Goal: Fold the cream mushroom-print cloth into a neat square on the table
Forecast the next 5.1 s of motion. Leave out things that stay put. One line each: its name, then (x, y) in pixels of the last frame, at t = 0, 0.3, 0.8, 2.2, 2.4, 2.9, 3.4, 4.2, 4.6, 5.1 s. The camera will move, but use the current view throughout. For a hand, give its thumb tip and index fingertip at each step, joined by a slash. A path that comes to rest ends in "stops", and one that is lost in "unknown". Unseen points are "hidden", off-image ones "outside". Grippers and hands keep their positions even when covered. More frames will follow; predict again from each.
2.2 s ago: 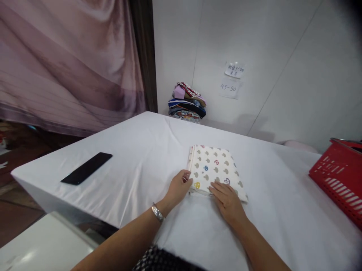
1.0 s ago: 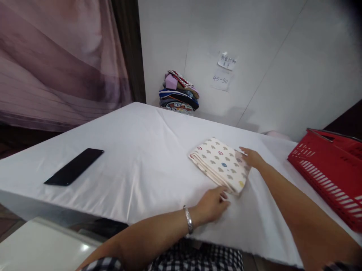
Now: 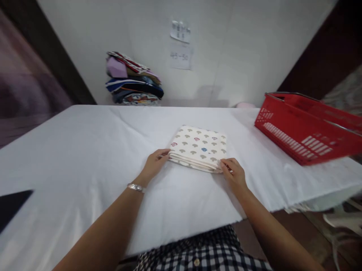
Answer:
right hand: (223, 165)/(219, 162) (222, 169)/(222, 162) (221, 168)/(219, 161) (216, 169)/(216, 162) (212, 169)/(213, 161) (212, 168)/(211, 161) (214, 164)/(211, 158) (215, 167)/(208, 159) (219, 167)/(211, 158) (211, 170)/(207, 160)

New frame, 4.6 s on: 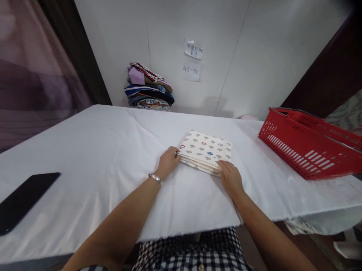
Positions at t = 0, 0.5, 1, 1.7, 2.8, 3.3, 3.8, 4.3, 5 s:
right hand: (224, 171)/(217, 162) (217, 173)/(213, 163) (205, 161)/(200, 159) (193, 157)/(192, 159) (191, 160)/(189, 159) (192, 160)/(188, 157) (191, 160)/(188, 157) (190, 162)/(187, 157) (197, 163)/(193, 160)

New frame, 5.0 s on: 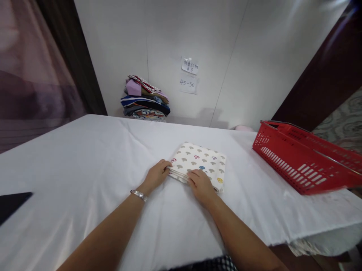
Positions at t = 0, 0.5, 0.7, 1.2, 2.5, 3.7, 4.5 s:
cream mushroom-print cloth: (199, 164) (199, 166) (199, 166) (199, 171) (199, 170) (204, 170) (205, 169)
left hand: (167, 169)/(172, 167) (171, 167)/(172, 168) (173, 167)/(171, 170) (179, 182)/(173, 184) (176, 158)/(178, 151) (177, 152)/(180, 149) (176, 152)/(178, 150)
right hand: (190, 178)/(186, 175) (225, 183)/(225, 177) (219, 178)/(223, 170) (224, 171)/(222, 164) (206, 161)/(206, 155) (174, 178)/(173, 167) (173, 189)/(169, 178)

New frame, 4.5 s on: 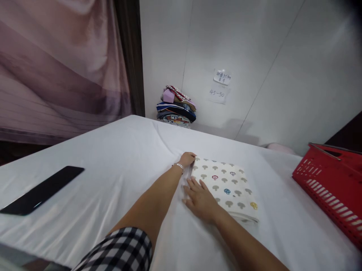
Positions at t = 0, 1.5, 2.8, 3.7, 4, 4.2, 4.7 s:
left hand: (195, 160)/(197, 158) (198, 208)/(193, 196) (193, 201)/(192, 198) (194, 202)/(191, 202) stops
right hand: (184, 199)/(182, 186) (250, 208)/(245, 200) (260, 216)/(253, 201) (258, 210)/(251, 201) (257, 214)/(252, 204) (253, 204)/(254, 201) (252, 205)/(252, 203)

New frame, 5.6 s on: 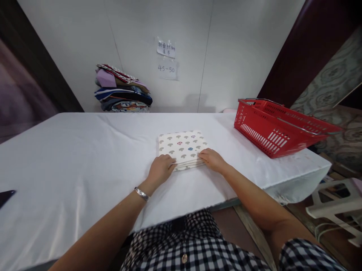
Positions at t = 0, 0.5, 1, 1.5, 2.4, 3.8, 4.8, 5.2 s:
right hand: (202, 158)/(197, 159) (201, 159)/(199, 161) (204, 159)/(198, 158) (203, 161)/(198, 160) (196, 160)/(191, 159) (217, 155)/(213, 155) (188, 151)/(186, 144) (183, 150)/(185, 144)

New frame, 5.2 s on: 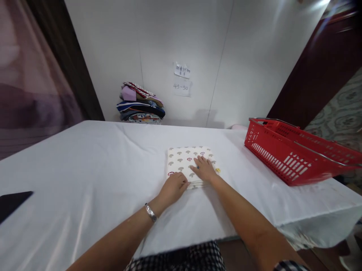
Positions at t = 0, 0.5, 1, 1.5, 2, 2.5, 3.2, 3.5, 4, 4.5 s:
left hand: (189, 180)/(187, 185) (185, 165)/(183, 159) (187, 161)/(183, 155) (183, 156)/(177, 149) (183, 156)/(177, 149) (174, 163)/(172, 157) (174, 187)/(172, 184) (173, 186)/(173, 182) (171, 183)/(174, 184) (172, 182)/(174, 184)
right hand: (192, 166)/(194, 160) (193, 161)/(195, 154) (198, 155)/(200, 150) unknown

